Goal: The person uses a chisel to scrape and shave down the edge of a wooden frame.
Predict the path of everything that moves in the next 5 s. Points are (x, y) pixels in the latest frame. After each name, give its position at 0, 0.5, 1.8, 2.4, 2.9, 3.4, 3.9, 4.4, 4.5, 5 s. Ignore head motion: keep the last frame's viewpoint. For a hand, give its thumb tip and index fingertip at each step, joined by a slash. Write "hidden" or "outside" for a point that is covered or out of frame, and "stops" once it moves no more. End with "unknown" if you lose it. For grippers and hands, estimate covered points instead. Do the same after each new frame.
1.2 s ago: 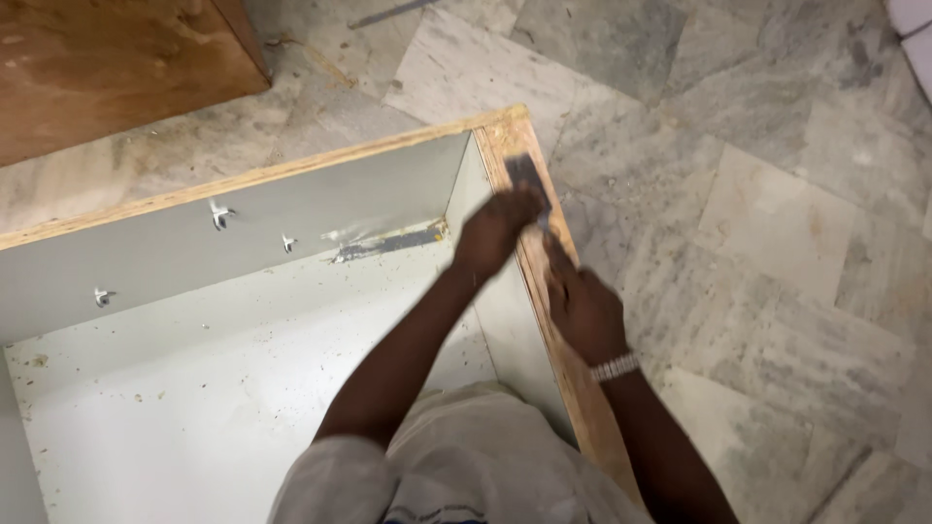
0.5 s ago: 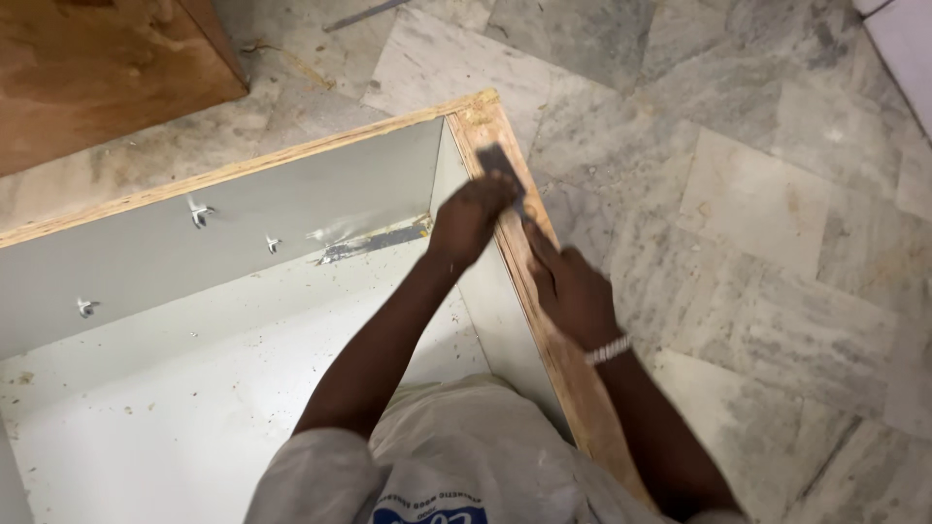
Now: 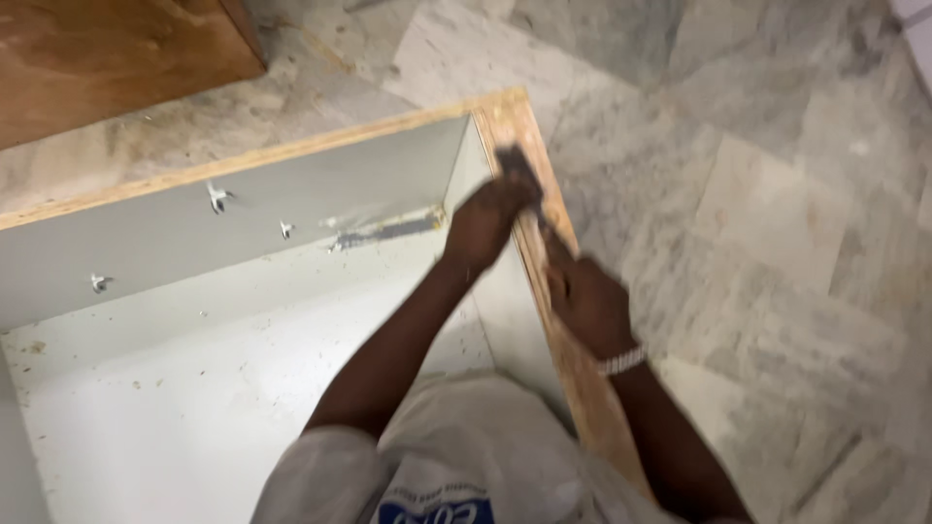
wide flat steel chisel: (533, 204) (538, 222) (536, 162) (529, 200) (524, 212) (525, 201) (547, 161) (547, 174) (545, 163) (539, 154)
left hand: (513, 216)/(529, 202) (522, 226)/(532, 214) (520, 166)/(535, 149) (511, 196)/(524, 183) (501, 213)/(522, 202) (509, 198)/(525, 184) (537, 167)/(550, 145) (532, 173)/(550, 155) (533, 166)/(548, 147) (535, 170)/(544, 143)
right hand: (544, 275)/(544, 236) (555, 281)/(555, 241) (542, 235)/(542, 193) (536, 263)/(535, 219) (528, 270)/(530, 224) (544, 272)/(551, 233) (553, 231)/(562, 190) (548, 235)/(555, 189) (549, 231)/(557, 186) (542, 220)/(548, 177)

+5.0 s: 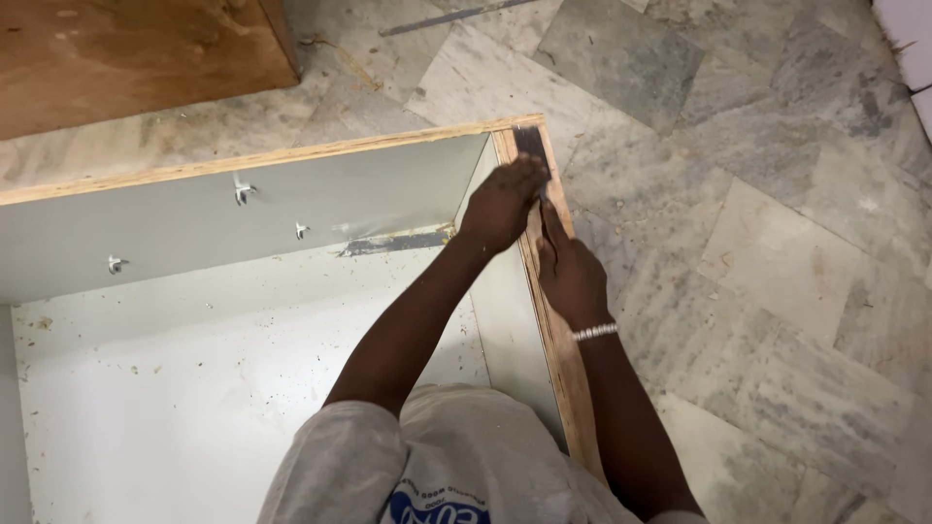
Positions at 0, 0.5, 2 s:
wide flat steel chisel: (540, 185) (529, 182) (524, 175)
left hand: (536, 200)/(546, 176) (527, 195)/(529, 162) (548, 205)/(542, 196)

